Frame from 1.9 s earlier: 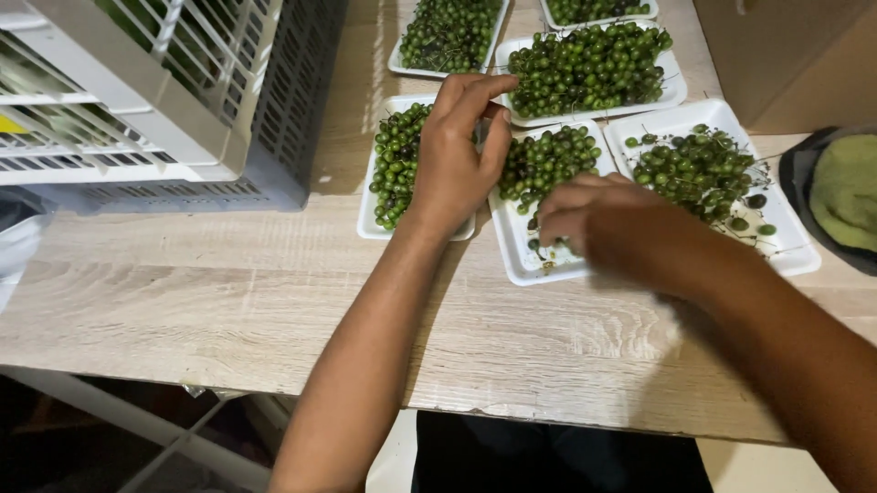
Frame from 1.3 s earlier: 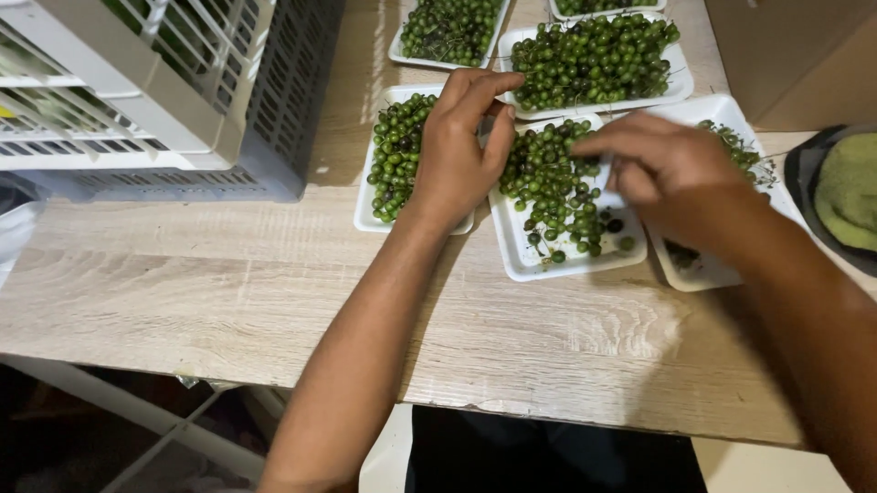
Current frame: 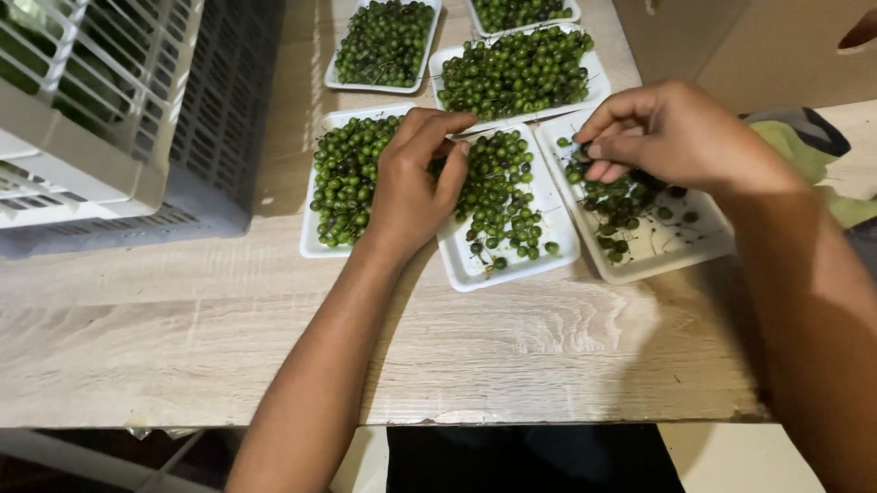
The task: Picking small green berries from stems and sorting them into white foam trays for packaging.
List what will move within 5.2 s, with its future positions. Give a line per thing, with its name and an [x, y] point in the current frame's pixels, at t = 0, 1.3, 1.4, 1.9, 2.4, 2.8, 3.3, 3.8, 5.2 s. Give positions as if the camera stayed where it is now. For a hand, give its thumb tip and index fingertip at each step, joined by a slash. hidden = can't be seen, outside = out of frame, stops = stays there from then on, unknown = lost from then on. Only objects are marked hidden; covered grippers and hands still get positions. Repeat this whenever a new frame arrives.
handful of small green berries: hidden hidden hidden hidden hidden [465, 168] [445, 155] [447, 157] [456, 163]
left hand: [460, 145]/[473, 116] [464, 148]/[474, 121] [465, 148]/[473, 120] [466, 144]/[477, 129] [483, 153]/[515, 164] [453, 131]/[491, 143] [435, 123]/[464, 126] [442, 125]/[467, 128] [460, 139]/[480, 137]
right hand: [596, 149]/[583, 148] [570, 179]/[568, 182] [545, 211]/[528, 214] [532, 210]/[514, 206] [516, 188]/[514, 180] [542, 207]/[542, 212] [533, 231]/[543, 244] [515, 233]/[497, 229] [510, 219]/[507, 230]

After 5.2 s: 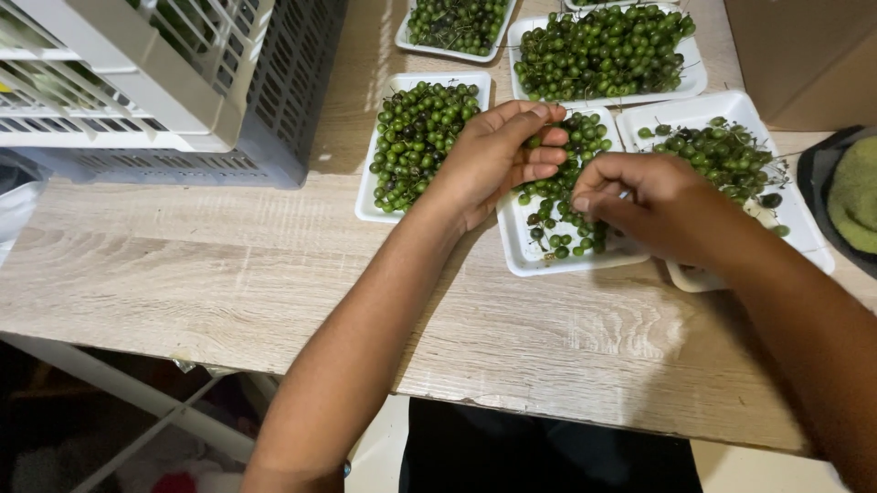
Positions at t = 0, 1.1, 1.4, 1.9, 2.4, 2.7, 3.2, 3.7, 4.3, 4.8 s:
handful of small green berries: [533, 140] [528, 128] [527, 130] [536, 137] [542, 144] [545, 149] [563, 167] [523, 140] [527, 143] [531, 145]
left hand: [544, 114]/[563, 116] [529, 93]/[550, 108] [529, 97]/[549, 108] [539, 104]/[561, 116] [549, 113]/[568, 125] [553, 121]/[572, 131] [564, 132]/[586, 155] [535, 109]/[549, 122] [539, 112]/[555, 125] [544, 119]/[559, 131]
right hand: [586, 206]/[579, 217] [579, 238]/[563, 239] [570, 252]/[576, 240] [591, 210]/[575, 210] [591, 201]/[576, 201] [592, 201]/[570, 185] [603, 171]/[602, 168] [572, 247]/[544, 218] [584, 233]/[569, 223] [583, 214]/[573, 212]

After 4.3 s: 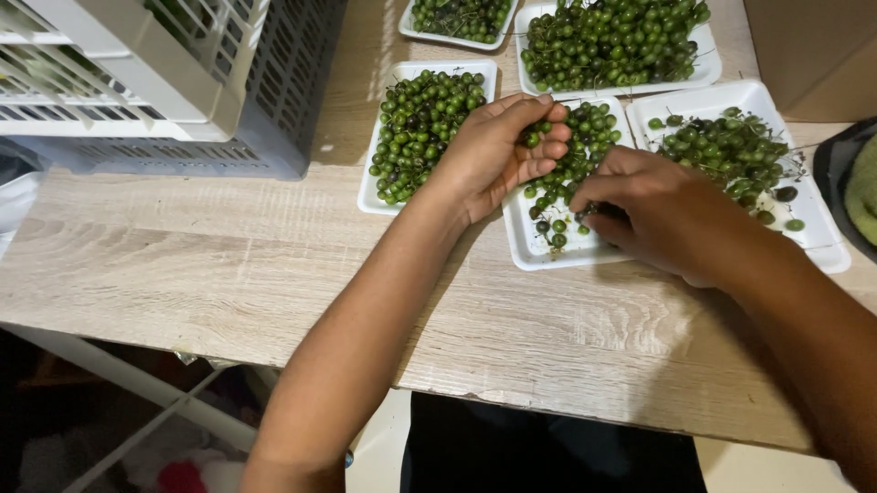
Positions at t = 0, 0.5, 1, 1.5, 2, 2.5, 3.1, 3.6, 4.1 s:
handful of small green berries: [534, 133] [538, 136] [557, 164] [568, 160] [552, 145] [536, 125] stops
dark purple berry: hidden [574, 199] [592, 165] [586, 159] [566, 141] [549, 118] stops
left hand: [547, 101]/[564, 115] [553, 108]/[568, 120] [577, 137]/[585, 151] [587, 137]/[601, 142] [566, 123]/[580, 125] [547, 99]/[561, 99] stops
right hand: [592, 226]/[576, 216] [591, 206]/[581, 205] [602, 182]/[601, 173] [629, 143]/[640, 145] [710, 150]/[715, 144] [585, 213]/[568, 218] [573, 252]/[550, 244] [549, 237]/[548, 237] [556, 218]/[546, 238]

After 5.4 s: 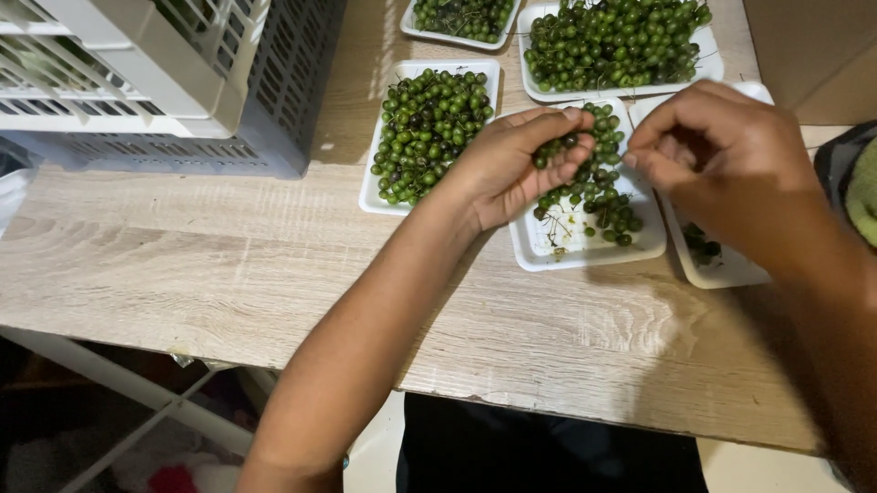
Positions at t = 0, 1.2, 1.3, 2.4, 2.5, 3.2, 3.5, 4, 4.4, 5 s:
handful of small green berries: [552, 149] [538, 145] [541, 146] [536, 150] [537, 149] [542, 153] [546, 155] [574, 170] [579, 173] [542, 136]
left hand: [574, 120]/[592, 123] [563, 114]/[575, 114] [565, 117]/[577, 116] [563, 119]/[575, 120] [563, 121]/[575, 120] [568, 123]/[580, 128] [571, 128]/[585, 132] [598, 143]/[614, 152] [587, 110]/[612, 147] [537, 77]/[578, 104]
right hand: [636, 169]/[633, 162] [633, 205]/[625, 212] [629, 202]/[623, 216] [605, 248]/[594, 237] [604, 239]/[597, 240] [730, 133]/[716, 132] [707, 136]/[709, 128] [635, 184]/[610, 157] [617, 177]/[586, 140] [575, 243]/[568, 237]

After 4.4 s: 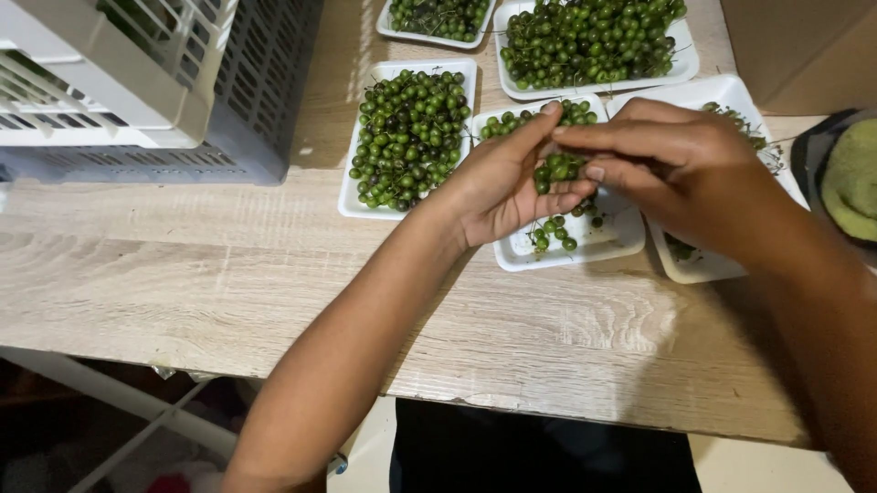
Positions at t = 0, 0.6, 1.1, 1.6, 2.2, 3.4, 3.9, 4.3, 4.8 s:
handful of small green berries: [556, 171] [519, 135] [522, 140] [522, 142] [538, 154] [550, 164] [545, 155] [527, 136] [526, 140]
small green berry: hidden hidden [552, 194] [561, 180] [578, 157] [574, 153] hidden hidden hidden
left hand: [561, 108]/[589, 144] [510, 75]/[554, 102] [521, 83]/[557, 109] [526, 88]/[556, 115] [550, 104]/[576, 130] [564, 113]/[585, 140] [555, 109]/[584, 134] [534, 91]/[564, 109] [532, 98]/[559, 114]
right hand: [593, 175]/[560, 138] [557, 242]/[550, 236] [567, 202]/[546, 194] [570, 187]/[543, 174] [581, 159]/[564, 152] [584, 156]/[570, 144] [590, 154]/[586, 146] [574, 230]/[542, 226] [546, 252]/[533, 249]

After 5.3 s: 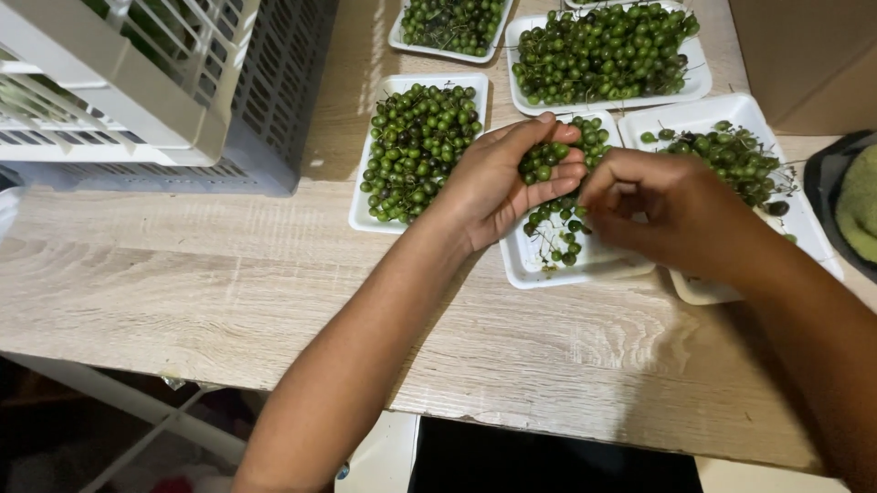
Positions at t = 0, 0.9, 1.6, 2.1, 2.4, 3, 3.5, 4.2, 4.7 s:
handful of small green berries: [543, 160] [556, 180] [553, 183] [557, 183] [559, 180] [543, 162] [534, 152] [555, 179] [567, 190]
yellowish green berry: hidden hidden hidden hidden hidden hidden hidden [596, 180] [612, 166]
left hand: [551, 121]/[576, 135] [573, 146]/[590, 154] [574, 147]/[591, 156] [572, 147]/[590, 160] [575, 140]/[600, 158] [552, 125]/[575, 134] [542, 115]/[566, 125] [570, 142]/[592, 157] [585, 149]/[603, 168]
right hand: [593, 225]/[594, 227] [601, 197]/[592, 166] [597, 192]/[585, 177] [599, 189]/[596, 176] [607, 180]/[609, 165] [564, 268]/[558, 258] [590, 253]/[589, 255] [608, 190]/[593, 175] [615, 163]/[605, 155]

